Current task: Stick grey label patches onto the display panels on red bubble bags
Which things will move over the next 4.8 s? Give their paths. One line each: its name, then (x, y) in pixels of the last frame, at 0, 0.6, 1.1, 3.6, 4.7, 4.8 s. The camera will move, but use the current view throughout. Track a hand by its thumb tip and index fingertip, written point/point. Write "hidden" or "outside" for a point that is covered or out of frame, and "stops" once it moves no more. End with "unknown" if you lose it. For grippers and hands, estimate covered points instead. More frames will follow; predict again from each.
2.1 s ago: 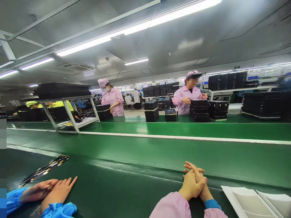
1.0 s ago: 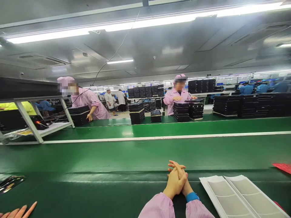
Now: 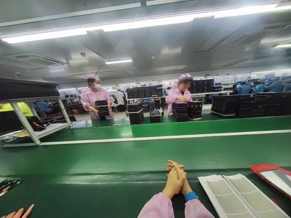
display panel on red bubble bag: (275, 178) (275, 178) (275, 178) outside outside outside
left hand: (185, 172)/(185, 166) (185, 173)/(185, 166) (185, 170)/(184, 164) outside (160, 187)/(159, 178) (170, 191)/(172, 182)

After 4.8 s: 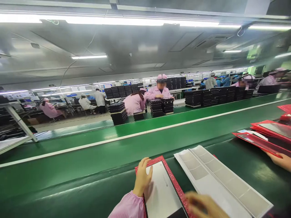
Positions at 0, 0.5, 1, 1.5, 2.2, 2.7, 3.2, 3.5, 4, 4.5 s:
display panel on red bubble bag: (161, 191) (168, 192) stops
grey label patch: (198, 173) (198, 173) (200, 172) (198, 166) (211, 170) (208, 181) (182, 189) (181, 197) (177, 212) (177, 217)
left hand: (153, 167)/(153, 161) (188, 171)/(189, 169) (190, 171)/(193, 173) (194, 171)/(196, 172) (189, 170)/(189, 172) (207, 192)/(202, 182) (178, 199)/(182, 196) (174, 200)/(169, 199) (169, 213)/(160, 212) outside

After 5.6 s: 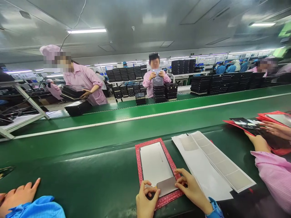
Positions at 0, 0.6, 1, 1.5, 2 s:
right hand: (177, 183)/(174, 172) (178, 183)/(174, 177) (178, 184)/(173, 179) stops

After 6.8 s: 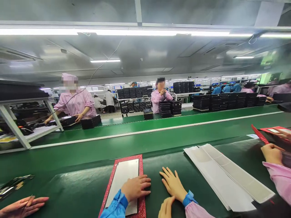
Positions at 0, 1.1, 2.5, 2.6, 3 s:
left hand: (147, 189)/(148, 186) (169, 172)/(173, 165) (168, 156)/(170, 150) stops
right hand: (164, 178)/(160, 172) (171, 163)/(169, 156) (168, 148)/(166, 148) (167, 147)/(167, 148) (169, 146)/(169, 145)

